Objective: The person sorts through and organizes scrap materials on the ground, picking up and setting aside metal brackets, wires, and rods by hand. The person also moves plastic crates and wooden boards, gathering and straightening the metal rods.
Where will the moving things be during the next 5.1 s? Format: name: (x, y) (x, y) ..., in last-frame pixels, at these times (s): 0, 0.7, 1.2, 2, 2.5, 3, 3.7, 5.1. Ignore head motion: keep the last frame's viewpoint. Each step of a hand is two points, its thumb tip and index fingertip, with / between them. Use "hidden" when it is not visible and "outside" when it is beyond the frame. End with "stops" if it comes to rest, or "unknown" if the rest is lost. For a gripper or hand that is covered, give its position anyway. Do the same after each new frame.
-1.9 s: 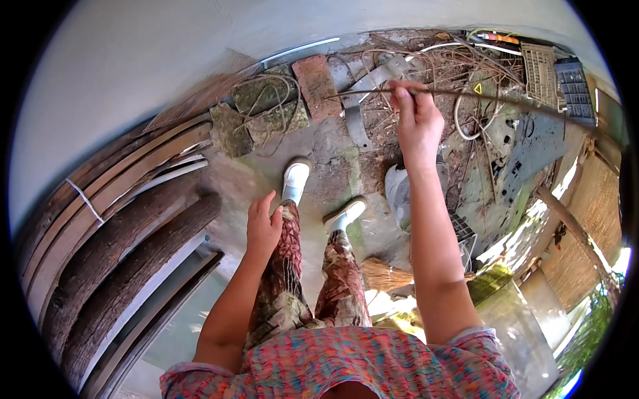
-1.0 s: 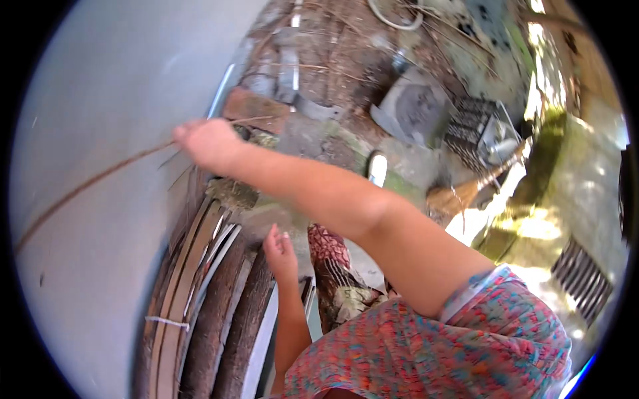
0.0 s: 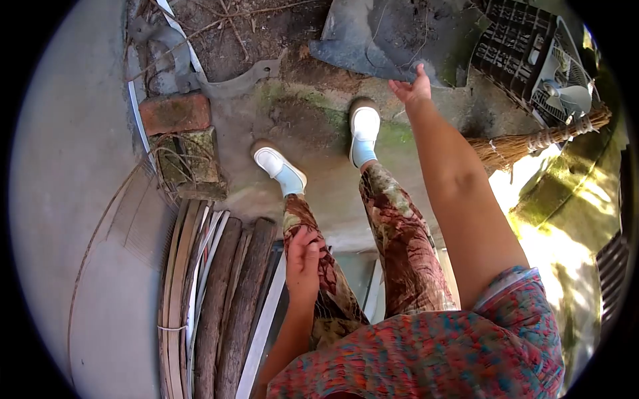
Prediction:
gray scrap sheet: (399, 38) (476, 99) (479, 204) (418, 197) stops
short angular bent wire: (399, 45) (399, 45) (399, 45) (378, 36) (380, 47) (262, 104) (152, 259) (167, 243)
left hand: (311, 244)/(303, 228) (361, 277)/(352, 254) (377, 261)/(373, 240) (341, 137)/(349, 134) (327, 131)/(336, 127) (329, 181)/(278, 128) (160, 269)/(170, 267) (168, 260)/(174, 258)
right hand: (415, 65)/(405, 73) (485, 189)/(481, 188) (451, 228)/(444, 230) (384, 39)/(386, 30) (390, 55)/(398, 53) (328, 84)/(312, 96) (202, 189)/(204, 180) (187, 214)/(188, 224)

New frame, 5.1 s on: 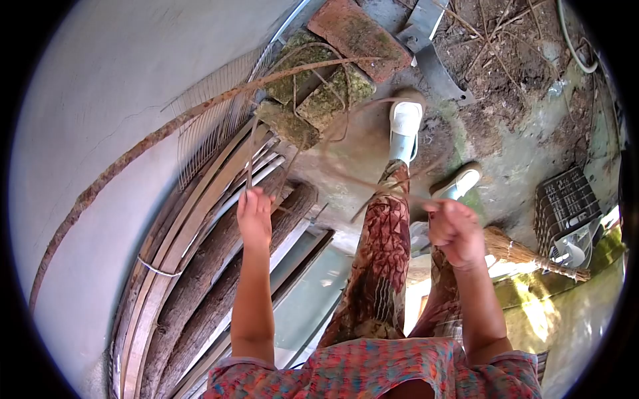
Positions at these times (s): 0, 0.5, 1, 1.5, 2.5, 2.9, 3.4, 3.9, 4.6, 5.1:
long rusty rebar with hooked tip: (160, 133) (160, 133) (160, 133) (160, 133) (197, 134) (177, 121) (193, 87) (222, 60) (255, 52) (255, 52)
short angular bent wire: (265, 170) (297, 95) (304, 89) (304, 89) hidden hidden hidden hidden hidden hidden
looped rusty wire: (384, 155) (460, 144) (489, 130) (331, 258) (357, 99) (372, 46) (378, 42) (370, 41) (373, 29) (373, 29)
left hand: (247, 191)/(258, 192) (276, 78)/(279, 92) (365, 131)/(372, 123) (268, 170)/(279, 170) (304, 107)/(310, 106) (330, 63)/(335, 60) (352, 83)/(351, 80) (361, 79)/(364, 79) (432, 135)/(438, 129) (526, 146)/(523, 137)
right hand: (450, 205)/(431, 208) (501, 198)/(485, 193) (487, 211)/(479, 206) (395, 247)/(393, 238) (240, 105)/(242, 88) (183, 123)/(198, 111) (237, 71)/(242, 60) (247, 65)/(260, 57) (378, 48)/outside (536, 40)/(533, 38)

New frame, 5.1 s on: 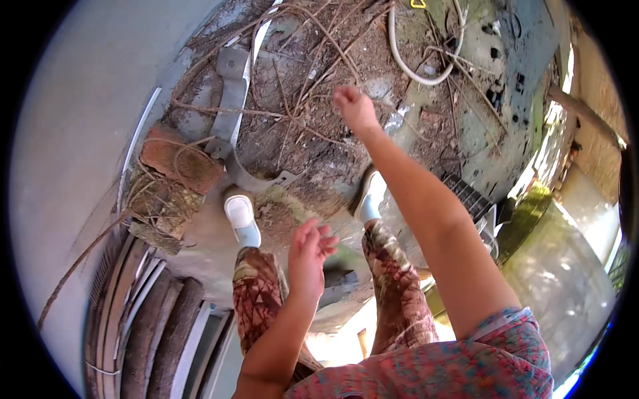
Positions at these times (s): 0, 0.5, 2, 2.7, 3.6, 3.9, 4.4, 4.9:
thick bent rusty rebar: (250, 25) (231, 40) (169, 75) (198, 66) (226, 2) (335, 141) (320, 398) outside
left hand: (309, 232)/(311, 221) (308, 214)/(317, 205) (206, 183)/(216, 177) (211, 196)/(226, 209) (187, 180)/(226, 193) (329, 275)/(351, 226) (336, 387)/(336, 378) (190, 397)/(199, 396)
right hand: (337, 96)/(338, 92) (305, 29)/(317, 21) (195, 126)/(193, 102) (329, 64)/(332, 97) outside/(412, 32) (367, 267)/(383, 256) (421, 373)/(427, 350) (261, 299)/(264, 296)

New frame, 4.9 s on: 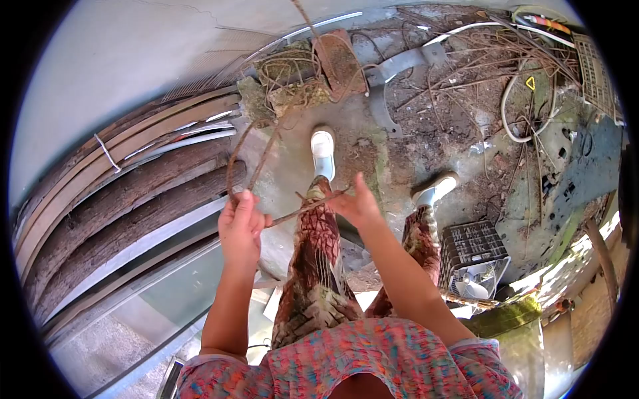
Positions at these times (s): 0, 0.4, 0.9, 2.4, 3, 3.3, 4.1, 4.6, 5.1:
thick bent rusty rebar: (250, 175) (233, 154) (242, 110) (293, 77) stops
thin rusty rod with curled end: hidden hidden hidden hidden hidden (546, 180) (546, 180) (545, 180) (557, 193)
left hand: (246, 194)/(254, 201) (220, 173)/(227, 172) (227, 128)/(228, 123) (466, 182)/(460, 178) (500, 188)/(498, 186) (502, 167)/(501, 169) (510, 179)/(507, 180) (509, 171)/(506, 174) (503, 172)/(501, 175)
right hand: (360, 174)/(347, 185) (299, 163)/(289, 166) (291, 134)/(292, 133) (483, 202)/(480, 198) (494, 152)/(491, 151) (511, 160)/(508, 158) (535, 144)/(539, 142) (533, 145)/(534, 145) (575, 193)/(578, 189)

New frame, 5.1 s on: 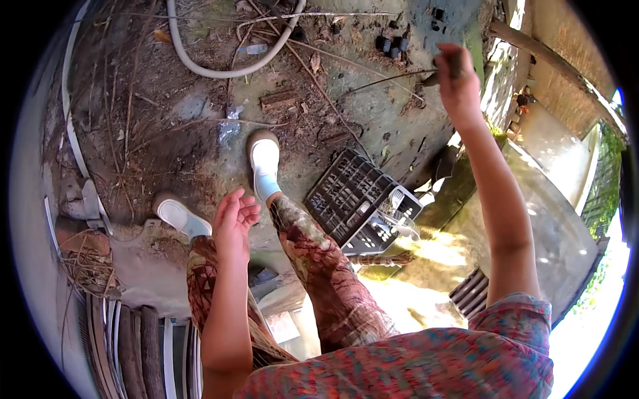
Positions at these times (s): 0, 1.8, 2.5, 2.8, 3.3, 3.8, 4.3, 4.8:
thin rusty rod with curled end: (399, 76) hidden hidden (612, 255) (603, 303) (586, 315) (586, 315) hidden
short dark curved metal strip: hidden hidden (594, 297) hidden (595, 309) (566, 353) hidden hidden

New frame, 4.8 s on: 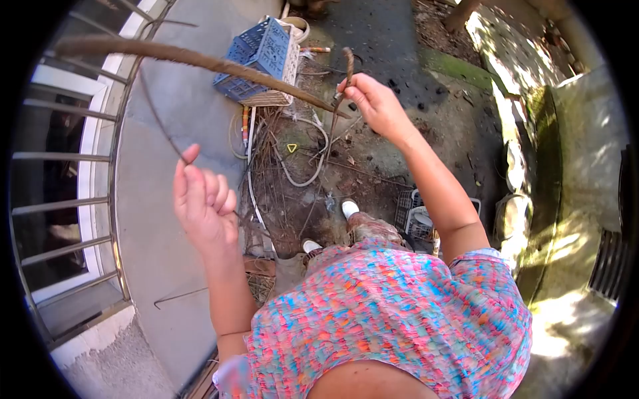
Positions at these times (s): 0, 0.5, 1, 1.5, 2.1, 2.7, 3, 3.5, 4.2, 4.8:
long wooden stick: (225, 67) (229, 51) (255, 54) (276, 82) (156, 229) (162, 382) outside outside outside outside
long thin curved hooked rod: (200, 178) (204, 139) (209, 145) (204, 178) (181, 312) outside outside outside outside outside
thin rusty rod with curled end: (339, 100) (237, 136) (256, 112) (252, 159) (271, 92) (295, 125) (262, 198) (251, 363) (207, 358) (209, 392)
left hand: (185, 167)/(191, 147) (203, 145)/(211, 137) (210, 159)/(217, 149) (205, 179)/(211, 172) (187, 318)/(192, 309) outside outside outside outside outside
right hand: (349, 91)/(348, 89) (237, 146)/(238, 138) (257, 85)/(246, 92) (238, 161)/(237, 164) (241, 60)/(243, 61) (270, 103)/(272, 100) (212, 161)/(203, 154) (168, 398)/(145, 369) (157, 368)/(149, 355) outside/(168, 387)

